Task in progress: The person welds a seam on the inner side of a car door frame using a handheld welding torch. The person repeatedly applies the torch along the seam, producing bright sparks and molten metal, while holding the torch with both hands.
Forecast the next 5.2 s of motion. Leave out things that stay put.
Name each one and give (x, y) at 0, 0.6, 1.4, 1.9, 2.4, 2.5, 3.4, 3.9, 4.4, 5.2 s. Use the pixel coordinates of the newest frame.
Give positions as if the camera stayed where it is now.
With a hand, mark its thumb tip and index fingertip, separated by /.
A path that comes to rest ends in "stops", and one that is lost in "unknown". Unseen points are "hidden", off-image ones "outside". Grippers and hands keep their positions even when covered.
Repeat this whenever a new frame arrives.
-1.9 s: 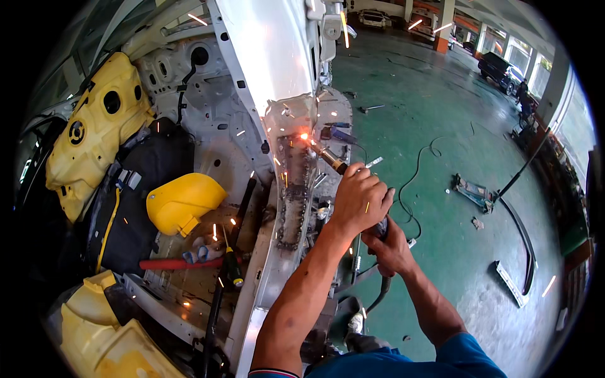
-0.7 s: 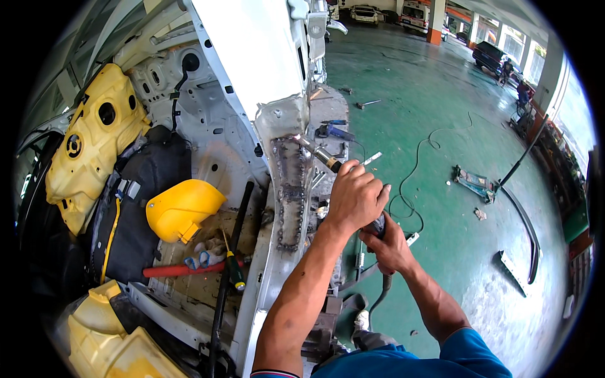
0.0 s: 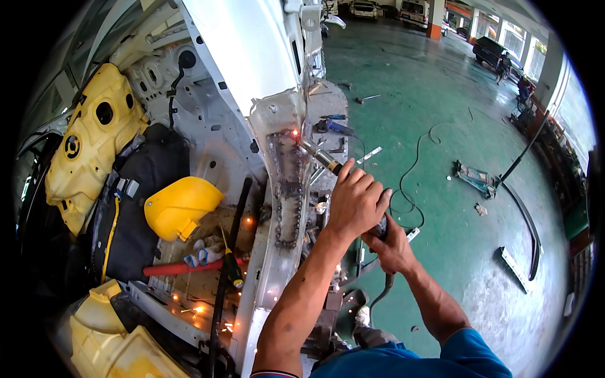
MIG welding torch: (354, 183) (424, 208) (352, 189) (346, 183) (345, 182) (345, 183) (342, 184) (341, 185) (345, 190) (342, 185)
left hand: (387, 193)/(377, 194) (194, 238)/(194, 239) (390, 201)/(373, 208) (384, 193)/(367, 200) (381, 194)/(365, 201) (380, 194)/(365, 201) (379, 196)/(362, 203) (378, 197)/(363, 203) (381, 202)/(366, 207) (377, 195)/(363, 202)
right hand: (364, 236)/(372, 226) (420, 250)/(423, 242) (359, 242)/(368, 227) (353, 233)/(363, 223) (351, 235)/(362, 223) (350, 235)/(363, 220) (348, 236)/(359, 222) (348, 237)/(358, 219) (350, 240)/(361, 223) (348, 235)/(360, 222)

